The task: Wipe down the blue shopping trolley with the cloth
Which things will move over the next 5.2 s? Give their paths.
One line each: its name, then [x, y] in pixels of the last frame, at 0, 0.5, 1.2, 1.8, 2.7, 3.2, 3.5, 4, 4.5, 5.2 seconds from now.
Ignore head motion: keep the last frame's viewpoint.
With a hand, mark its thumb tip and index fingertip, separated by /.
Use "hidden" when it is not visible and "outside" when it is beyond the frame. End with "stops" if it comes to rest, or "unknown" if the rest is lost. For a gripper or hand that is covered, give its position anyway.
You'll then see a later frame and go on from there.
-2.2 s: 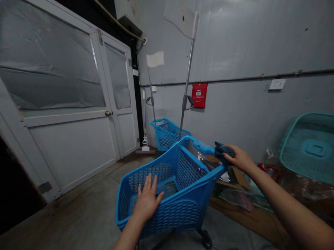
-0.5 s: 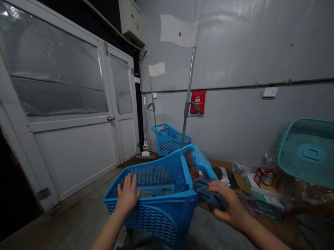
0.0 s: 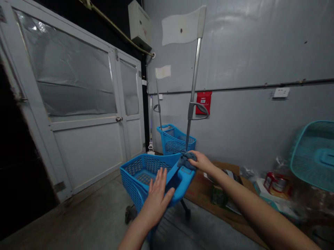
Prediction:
blue shopping trolley with flag: [158, 182] [162, 172] [171, 179] [173, 183] [174, 182] [174, 182] [174, 182] [172, 183] [173, 181] [168, 183]
dark blue-grey cloth: [187, 161] [182, 160] [179, 171] [208, 182] [202, 187] [204, 172] [203, 183] [187, 183] [199, 185] [187, 158]
left hand: [172, 188]/[167, 169] [168, 173]/[156, 161] [162, 169]/[156, 158] [160, 171]/[156, 159] [162, 173]/[157, 160] [162, 173]/[158, 160] [162, 174]/[159, 161] [157, 176]/[156, 163] [155, 171]/[154, 158] [167, 181]/[164, 164]
right hand: [190, 160]/[187, 155] [184, 161]/[183, 158] [180, 176]/[180, 170] [212, 189]/[208, 176] [203, 183]/[198, 171] [192, 190]/[190, 170] [206, 194]/[198, 175] [196, 197]/[186, 188] [206, 191]/[199, 179] [193, 168]/[184, 168]

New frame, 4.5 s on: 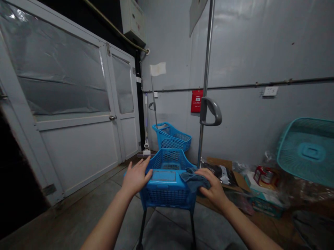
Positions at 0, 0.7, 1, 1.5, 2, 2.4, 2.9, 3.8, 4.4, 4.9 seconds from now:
blue shopping trolley with flag: [169, 178] [164, 179] [166, 179] [160, 178] [155, 175] [158, 178] [162, 175] [172, 183] [175, 187] [171, 186]
dark blue-grey cloth: [194, 181] [182, 155] [187, 172] [203, 149] [163, 169] [169, 178] [150, 180] [156, 185] [197, 186] [167, 188]
left hand: [150, 169]/[149, 156] [163, 177]/[159, 162] [168, 179]/[164, 163] [169, 177]/[161, 156] [162, 184]/[150, 155] [142, 187]/[135, 158] [147, 172]/[135, 158] [144, 176]/[137, 157] [140, 177]/[137, 158] [135, 179]/[131, 160]
right hand: [200, 186]/[193, 175] [187, 164]/[179, 165] [193, 177]/[188, 179] [207, 145]/[204, 145] [165, 169]/[165, 158] [174, 177]/[170, 168] [147, 180]/[148, 174] [158, 178]/[158, 178] [195, 183]/[195, 183] [169, 191]/[167, 183]

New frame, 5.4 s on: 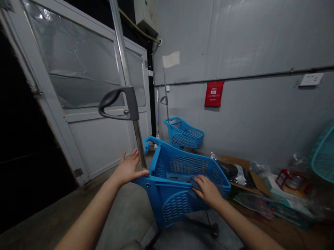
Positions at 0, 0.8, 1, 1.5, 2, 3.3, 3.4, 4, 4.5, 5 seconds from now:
blue shopping trolley with flag: [183, 182] [181, 182] [181, 180] [175, 181] [171, 180] [172, 182] [173, 184] [181, 186] [181, 189] [182, 190]
dark blue-grey cloth: [195, 184] [215, 187] [216, 188] [209, 207] [195, 200] [178, 216] [175, 223] [200, 168] [181, 212] [221, 157]
left hand: [148, 170]/[145, 151] [148, 165]/[139, 150] [147, 159]/[133, 144] [176, 180]/[173, 165] [164, 174]/[162, 163] [152, 176]/[150, 164] [154, 181]/[150, 169] [158, 190]/[156, 176] [156, 190]/[153, 173] [155, 195]/[155, 175]
right hand: [193, 187]/[192, 180] [214, 189]/[211, 181] [218, 191]/[214, 183] [208, 188]/[205, 185] [197, 196]/[196, 198] [187, 229]/[179, 212] [182, 235]/[175, 217] [203, 168]/[198, 164] [182, 222]/[180, 208] [221, 153]/[220, 150]

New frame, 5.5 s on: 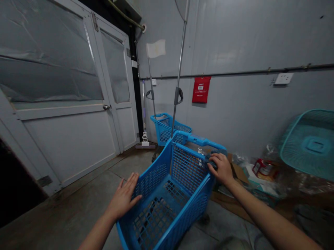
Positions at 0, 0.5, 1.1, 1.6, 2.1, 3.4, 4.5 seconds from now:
blue shopping trolley with flag: [170, 193] [170, 196] [168, 191] [165, 189] [165, 186] [165, 184] [162, 196]
dark blue-grey cloth: [211, 160] [180, 201] [211, 163] [197, 173] [182, 143] [179, 147] [193, 193]
left hand: [140, 194]/[139, 174] [162, 210]/[156, 189] [154, 203]/[153, 185] [162, 181]/[153, 170] [167, 189]/[160, 174] [167, 192]/[160, 177] [157, 195]/[154, 180]
right hand: [208, 163]/[208, 161] [178, 217]/[178, 205] [209, 160]/[210, 156] [199, 176]/[198, 169] [184, 150]/[181, 143] [185, 158]/[180, 145] [210, 208]/[196, 197]

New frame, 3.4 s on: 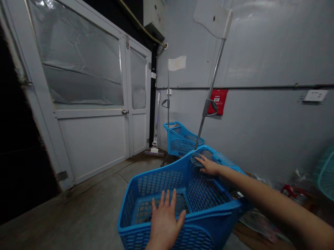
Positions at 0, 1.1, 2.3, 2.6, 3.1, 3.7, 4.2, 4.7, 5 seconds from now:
blue shopping trolley with flag: [180, 200] [181, 214] [179, 203] [180, 198] [189, 193] [184, 188] [184, 190] [184, 192] [185, 189]
dark blue-grey cloth: [196, 159] [218, 218] [238, 174] [257, 216] [203, 182] [215, 168] [210, 175] [202, 189] [187, 198]
left hand: [184, 210]/[176, 190] [174, 211]/[170, 193] [179, 205]/[174, 188] [159, 186]/[156, 175] [185, 188]/[177, 169] [185, 191]/[176, 166] [171, 187]/[163, 166] [173, 185]/[166, 165] [172, 185]/[166, 165]
right hand: [202, 172]/[196, 158] [240, 242]/[222, 223] [241, 172]/[240, 165] [251, 192]/[247, 186] [208, 185]/[204, 176] [216, 169]/[215, 166] [217, 179]/[216, 175] [200, 183]/[197, 170] [179, 193]/[178, 181]

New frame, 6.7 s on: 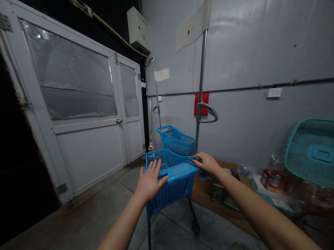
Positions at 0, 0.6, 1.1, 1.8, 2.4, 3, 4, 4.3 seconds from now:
blue shopping trolley with flag: [169, 178] [169, 179] [171, 184] [170, 180] [168, 181] [177, 190] [182, 188] [180, 188]
dark blue-grey cloth: [199, 166] [176, 194] [190, 165] [186, 165] [182, 171] [209, 189] [216, 183] [192, 189]
left hand: [167, 176]/[161, 161] [161, 164]/[156, 154] [167, 172]/[160, 154] [167, 171]/[160, 153] [159, 170]/[152, 151] [150, 175]/[141, 157] [148, 168]/[145, 154] [148, 167]/[146, 155]
right hand: [194, 161]/[194, 159] [181, 200]/[176, 192] [193, 167]/[192, 155] [192, 168]/[185, 163] [183, 175]/[180, 167] [202, 178]/[202, 180] [212, 183]/[211, 186] [170, 183]/[170, 182]

